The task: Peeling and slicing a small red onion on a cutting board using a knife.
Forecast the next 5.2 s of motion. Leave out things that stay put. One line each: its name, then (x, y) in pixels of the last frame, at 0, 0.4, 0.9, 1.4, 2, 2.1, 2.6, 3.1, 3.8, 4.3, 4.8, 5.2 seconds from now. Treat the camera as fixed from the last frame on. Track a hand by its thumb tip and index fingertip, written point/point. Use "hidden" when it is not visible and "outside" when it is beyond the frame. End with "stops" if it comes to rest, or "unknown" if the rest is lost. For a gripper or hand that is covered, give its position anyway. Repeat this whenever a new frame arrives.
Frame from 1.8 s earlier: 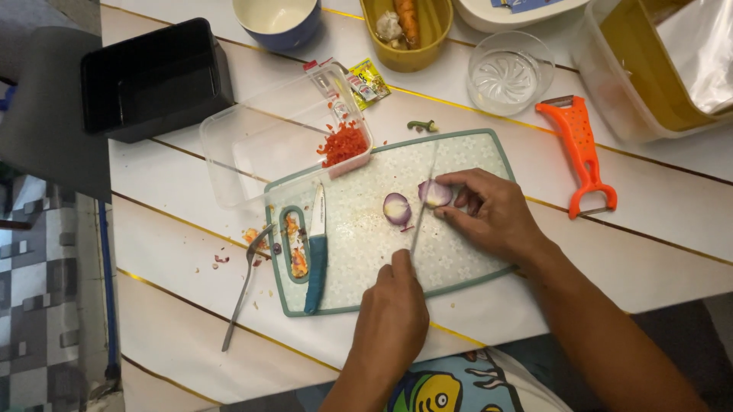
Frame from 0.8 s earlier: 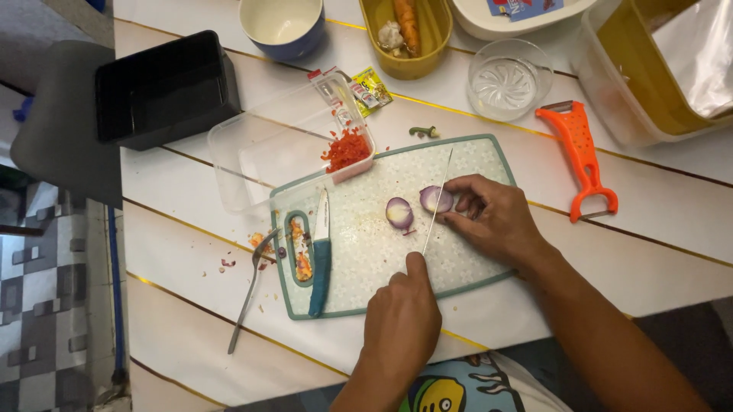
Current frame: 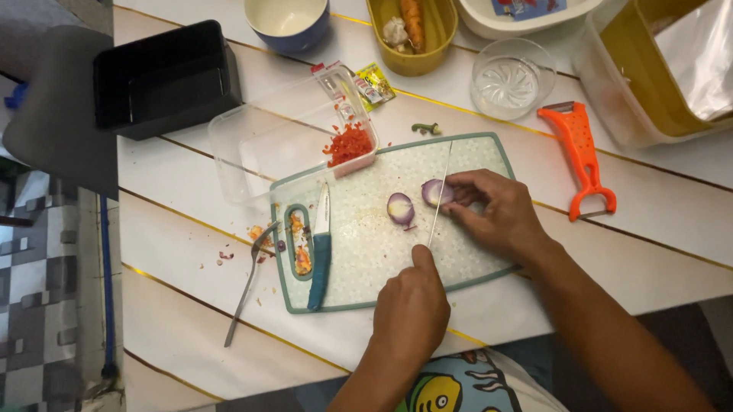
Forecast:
large black-handled knife: (435, 221) (431, 220) (431, 218) (431, 216) (433, 214) (433, 216) (425, 224) (417, 241) (350, 242) (345, 254) (363, 244) (359, 242)
red onion piece: (441, 192) (441, 192) (437, 189) (437, 188) (440, 187) (439, 190) (440, 200) (441, 189) (444, 165) stops
red onion piece: (400, 208) (400, 208) (400, 208) (400, 208) (400, 208) (400, 208) (400, 208) (400, 208) (386, 204) (379, 207) (384, 206) (402, 200)
left hand: (417, 295)/(426, 274) (412, 289)/(419, 267) (411, 289)/(422, 270) (415, 283)/(424, 266) (423, 270)/(424, 263) (421, 272)/(425, 266) (416, 282)/(415, 275) (398, 305)/(409, 300) (354, 291)/(352, 294) (350, 296)/(348, 301) (366, 289)/(358, 296) (360, 286)/(351, 295)
right hand: (443, 208)/(447, 181) (440, 205)/(442, 180) (439, 203)/(441, 179) (440, 201)/(442, 180) (447, 196)/(444, 176) (446, 199)/(443, 179) (438, 203)/(434, 185) (447, 197)/(440, 176) (394, 229)/(390, 212) (385, 222)/(377, 207) (387, 220)/(388, 207) (407, 214)/(410, 200)

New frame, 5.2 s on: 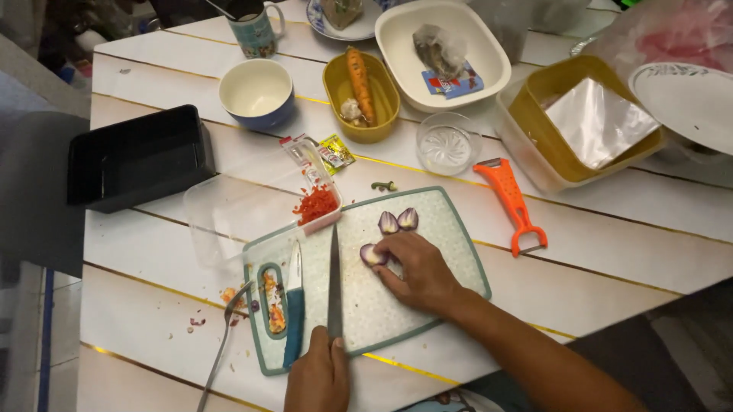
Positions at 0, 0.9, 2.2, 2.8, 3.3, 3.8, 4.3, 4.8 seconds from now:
large black-handled knife: (334, 298) (354, 291) (361, 291) (360, 293) (357, 288) (357, 286) (355, 281) (353, 276)
red onion piece: (372, 254) (358, 263) (359, 266) (357, 267) (353, 264) stops
left hand: (338, 341)/(331, 352) (356, 339)/(350, 354) (355, 350)/(357, 350) (351, 365)/(357, 348) (350, 359)/(358, 346) (351, 359)/(359, 346) (345, 351)/(355, 338) (349, 329)/(350, 321)
right hand: (377, 267)/(378, 254) (362, 275)/(362, 261) (366, 276)/(362, 258) (362, 279)/(359, 258) (358, 276)/(357, 256) (359, 276)/(358, 257) (360, 271)/(358, 254) (362, 266)/(360, 254)

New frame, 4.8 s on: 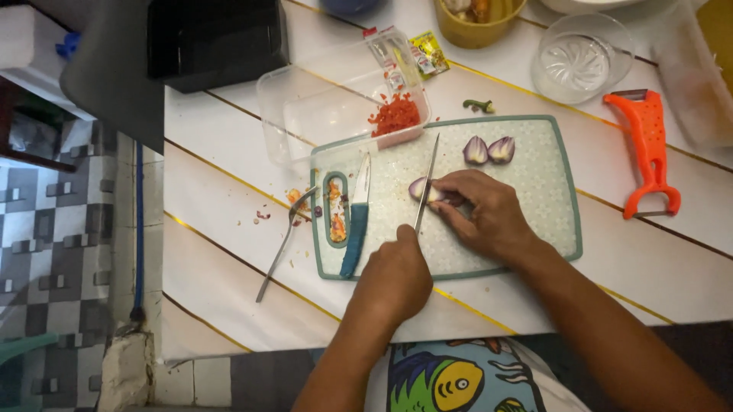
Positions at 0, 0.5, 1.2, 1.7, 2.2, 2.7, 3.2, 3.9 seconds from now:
large black-handled knife: (421, 208) (413, 237) (345, 242) (391, 245) (382, 233) (370, 229) stops
red onion piece: (420, 190) (407, 209) (404, 213) (454, 199) (444, 220) (426, 234) (421, 242) (420, 247)
red onion piece: (435, 195) (437, 206) hidden hidden (466, 196) stops
left hand: (408, 265)/(409, 256) (396, 287)/(404, 280) (367, 283)/(361, 282) (399, 290)/(374, 260) (393, 271)/(360, 243) (411, 268)/(393, 233) (416, 254)/(410, 242) (405, 239)/(408, 237)
right hand: (435, 200)/(436, 185) (432, 215)/(440, 206) (409, 231)/(400, 203) (458, 217)/(453, 188) (459, 218)/(442, 199) (438, 218)/(416, 223) (428, 225)/(410, 232) (423, 232)/(406, 234)

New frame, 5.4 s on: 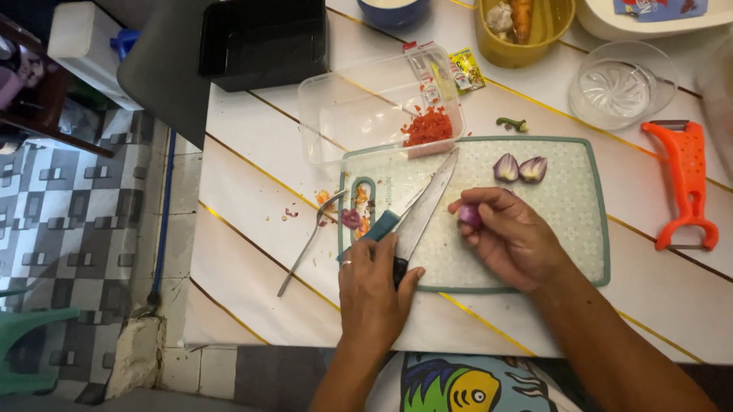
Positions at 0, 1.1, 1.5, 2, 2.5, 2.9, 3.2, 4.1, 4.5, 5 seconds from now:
teal-handled paring knife: (387, 221) (368, 226) (371, 256) (395, 256) (395, 254) (395, 255) (395, 254) (393, 251) (392, 252) (396, 245)
red onion piece: (468, 215) (466, 214) (417, 208) (407, 217) (401, 224) (403, 226) (401, 227) hidden hidden hidden
left hand: (418, 269)/(395, 239) (379, 229)/(368, 216) (373, 263)/(376, 248) (402, 266)/(394, 240) (399, 264)/(397, 236) (398, 266)/(397, 241) (399, 263)/(395, 240) (397, 257)/(392, 232) (400, 259)/(392, 231) (405, 251)/(397, 227)
right hand: (479, 211)/(465, 199) (473, 218)/(453, 197) (429, 207)/(408, 192) (423, 215)/(402, 203) (415, 232)/(394, 210) (414, 236)/(399, 213) (412, 239)/(397, 215) (412, 233)/(393, 219) (409, 238)/(397, 217) (415, 232)/(399, 213)

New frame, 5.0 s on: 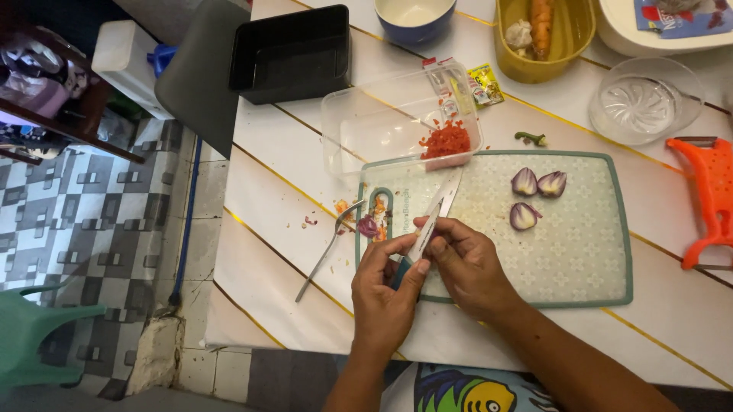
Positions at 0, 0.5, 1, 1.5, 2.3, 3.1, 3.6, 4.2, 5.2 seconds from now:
teal-handled paring knife: (413, 254) (408, 258) (410, 258) (405, 254) (353, 234) (361, 260) (380, 262) (385, 262) (449, 250)
red onion piece: hidden hidden (429, 243) (427, 240) (424, 240) (430, 267) (573, 245) (570, 244) (479, 257)
left hand: (422, 260)/(415, 236) (421, 267)/(417, 227) (420, 266)/(413, 229) (415, 262)/(407, 230) (354, 241)/(347, 217) (375, 262)/(366, 236) (394, 261)/(382, 234) (401, 264)/(387, 239) (472, 257)/(469, 245)
right hand: (432, 241)/(417, 222) (431, 237)/(419, 250) (426, 241)/(400, 233) (422, 244)/(409, 249) (429, 244)/(403, 231) (433, 272)/(420, 257) (575, 258)/(580, 233) (568, 252)/(576, 238) (484, 273)/(479, 246)

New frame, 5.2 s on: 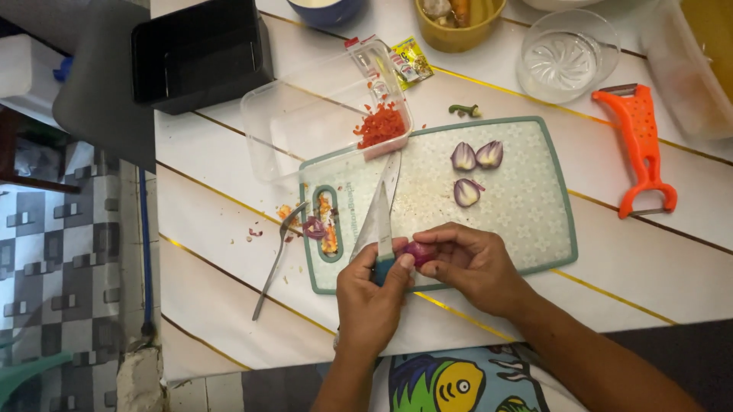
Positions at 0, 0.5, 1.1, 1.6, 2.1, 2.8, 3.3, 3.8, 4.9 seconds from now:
teal-handled paring knife: (385, 252) (394, 248) (407, 247) (393, 256) (429, 273) (438, 272) (440, 272) (407, 257) (406, 241)
red onion piece: (418, 253) (431, 242) (439, 244) (446, 234) (451, 235) (455, 233) (459, 230) (454, 242) (445, 238)
left hand: (408, 256)/(406, 242) (421, 254)/(414, 235) (433, 251)/(430, 227) (416, 261)/(403, 224) (427, 288)/(426, 254) (435, 288)/(434, 254) (442, 286)/(439, 251) (441, 266)/(425, 238) (430, 246)/(424, 221)
right hand: (425, 270)/(417, 241) (436, 250)/(422, 227) (445, 239)/(413, 230) (458, 223)/(432, 216) (462, 222)/(442, 225) (464, 219)/(444, 223) (469, 218)/(453, 221) (460, 230)/(447, 234) (442, 240)/(422, 212)

